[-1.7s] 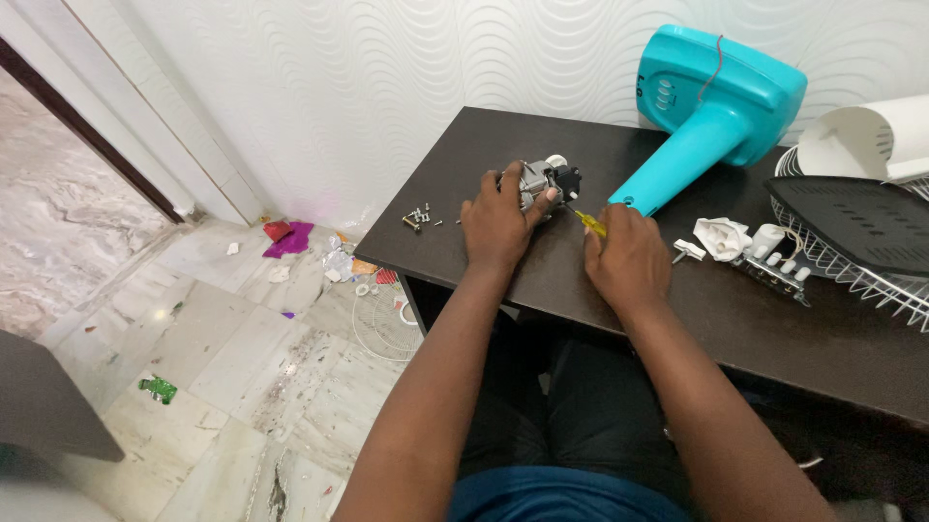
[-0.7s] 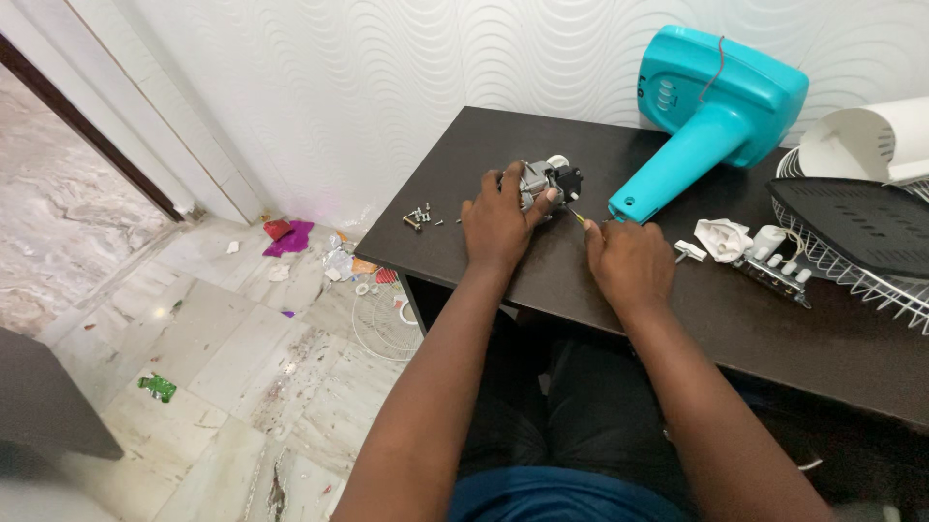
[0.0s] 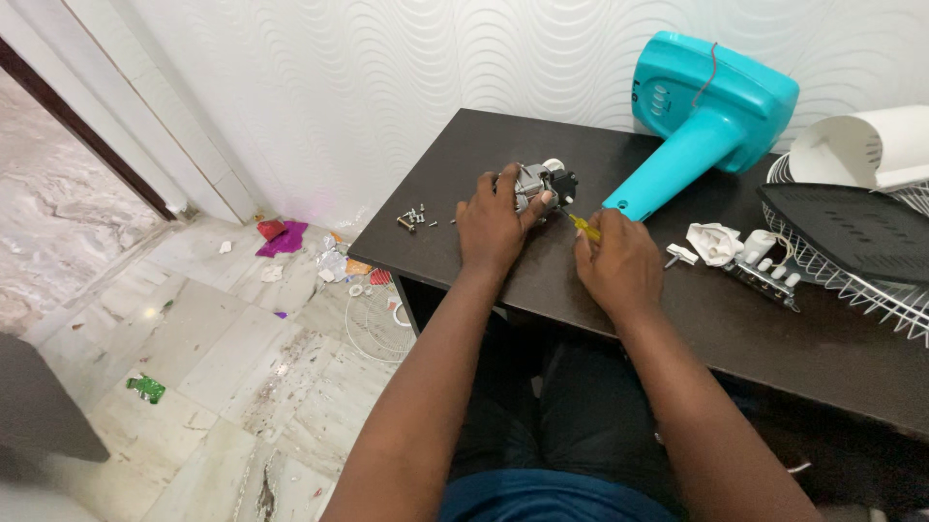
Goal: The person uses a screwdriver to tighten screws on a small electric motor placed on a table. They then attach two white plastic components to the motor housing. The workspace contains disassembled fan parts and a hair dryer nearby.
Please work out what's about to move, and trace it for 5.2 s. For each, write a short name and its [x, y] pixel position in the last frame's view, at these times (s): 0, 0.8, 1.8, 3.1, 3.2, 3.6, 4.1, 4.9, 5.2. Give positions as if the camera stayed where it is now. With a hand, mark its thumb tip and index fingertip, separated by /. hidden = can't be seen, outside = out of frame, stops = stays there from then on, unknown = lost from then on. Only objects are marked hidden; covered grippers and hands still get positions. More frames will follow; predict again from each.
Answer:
yellow screwdriver: [584, 226] [581, 226] [598, 217] [599, 214] [600, 214] [599, 213] [605, 205] [598, 211] [606, 210]
left hand: [547, 196]/[513, 166] [547, 197]/[513, 167] [549, 198]/[515, 166] [556, 210]/[517, 168] [557, 214]/[517, 169] [553, 225]/[518, 168] stops
right hand: [579, 235]/[597, 224] [582, 232]/[602, 244] [590, 222]/[607, 215] [591, 221]/[607, 212] [592, 221]/[609, 214] [591, 220]/[606, 213] [602, 217]/[623, 211] [594, 221]/[607, 215] [598, 225]/[625, 212]

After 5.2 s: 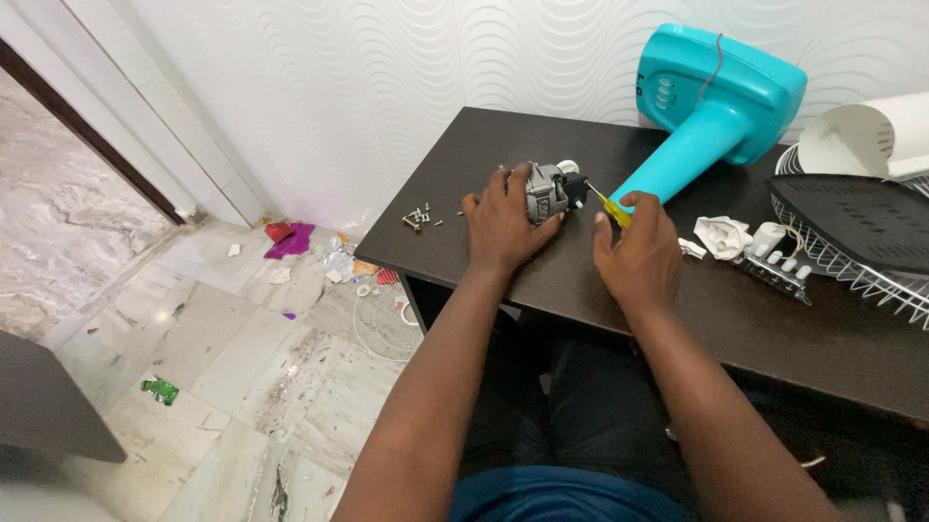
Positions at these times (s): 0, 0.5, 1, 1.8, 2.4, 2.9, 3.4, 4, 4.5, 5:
yellow screwdriver: [610, 206] [604, 208] [595, 217] [594, 221] [596, 212] [603, 205] [603, 203] [608, 203] [602, 203] [610, 201]
right hand: [602, 221]/[628, 207] [604, 212]/[620, 226] [590, 224]/[610, 225] [588, 228]/[608, 228] [591, 223]/[606, 221] [600, 215]/[613, 208] [602, 220]/[609, 201] [603, 220]/[629, 200] [600, 215]/[624, 243] [605, 210]/[630, 209]

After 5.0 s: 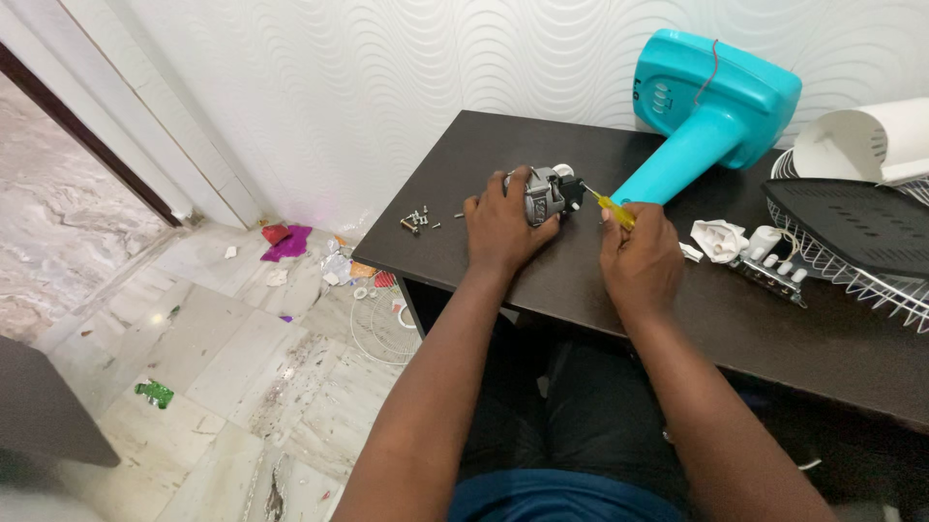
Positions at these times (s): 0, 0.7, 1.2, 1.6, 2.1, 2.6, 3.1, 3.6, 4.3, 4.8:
yellow screwdriver: [608, 204] [602, 214] [603, 213] [600, 233] [594, 226] [591, 228] [581, 238] [587, 230] stops
left hand: [554, 222]/[522, 169] [553, 222]/[522, 169] [554, 224]/[522, 169] [554, 220]/[516, 170] [556, 205]/[516, 169] stops
right hand: [604, 214]/[629, 212] [589, 221]/[613, 216] [606, 214]/[622, 228] [590, 225]/[607, 225] [589, 231]/[597, 223] [584, 233]/[595, 225] [574, 247]/[591, 227] [585, 241]/[598, 221] [583, 236]/[597, 224] [584, 234]/[600, 223]

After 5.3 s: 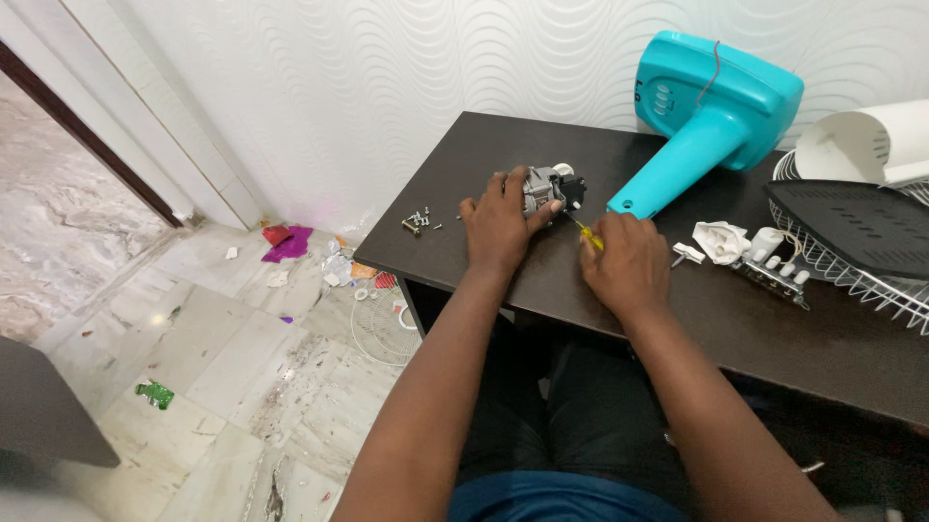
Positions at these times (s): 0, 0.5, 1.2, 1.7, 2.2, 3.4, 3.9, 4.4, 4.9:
yellow screwdriver: [589, 235] [592, 230] [590, 232] [591, 233] [597, 230] [604, 209] stops
right hand: [583, 241]/[600, 234] [588, 240]/[603, 225] [585, 236]/[603, 234] [589, 246]/[602, 233] [590, 233]/[608, 226] [599, 218]/[612, 221] [602, 230]/[613, 211] [607, 215]/[624, 232] [603, 219]/[621, 210]

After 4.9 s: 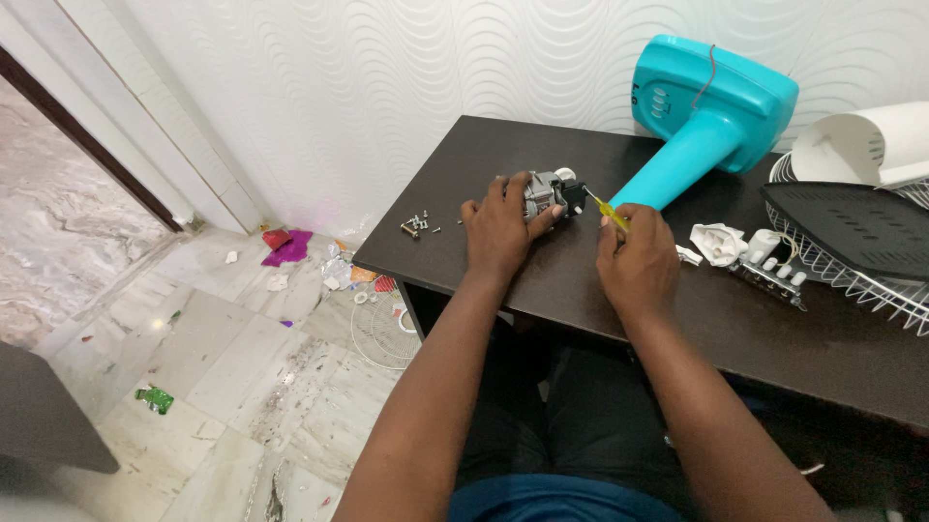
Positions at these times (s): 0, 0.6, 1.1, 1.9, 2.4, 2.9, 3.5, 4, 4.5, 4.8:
yellow screwdriver: [607, 210] [597, 218] [595, 232] stops
right hand: [603, 220]/[621, 211] [598, 224]/[618, 227] [590, 239]/[607, 229] [588, 239]/[609, 224] [590, 241]/[610, 232] [589, 240]/[610, 229] [595, 232]/[618, 220] [597, 227]/[616, 231] [592, 232]/[614, 214] [601, 229]/[621, 242]

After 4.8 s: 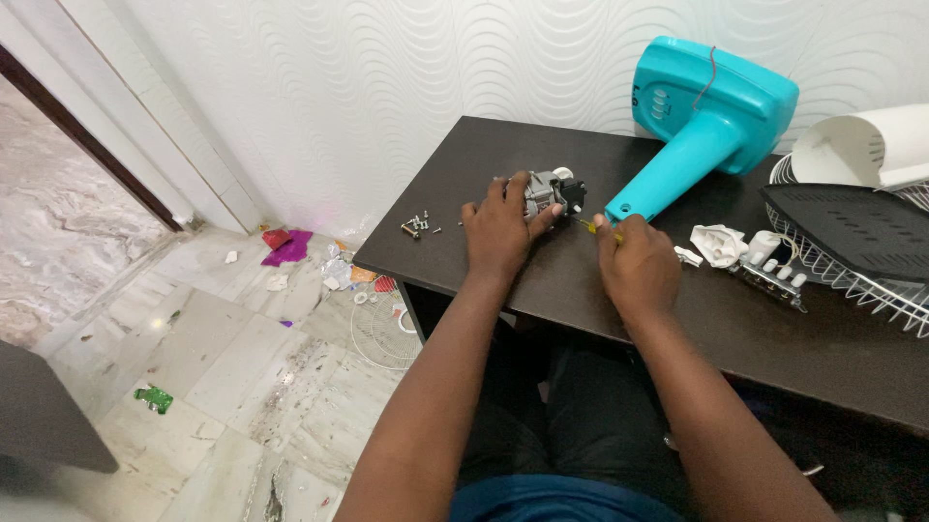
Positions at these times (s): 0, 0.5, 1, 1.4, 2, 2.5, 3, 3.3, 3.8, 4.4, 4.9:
yellow screwdriver: [597, 229] [596, 226] [597, 227] [618, 212] [611, 209] [610, 209] [610, 208] [605, 210] [604, 215] [598, 229] [596, 227]
right hand: [600, 229]/[620, 242] [594, 228]/[620, 234] [597, 226]/[621, 239] [611, 216]/[631, 213] [609, 219]/[620, 206] [610, 220]/[619, 205] [608, 219]/[620, 205] [608, 214]/[627, 237] [613, 209]/[628, 243] [597, 233]/[610, 224] [595, 232]/[609, 222]

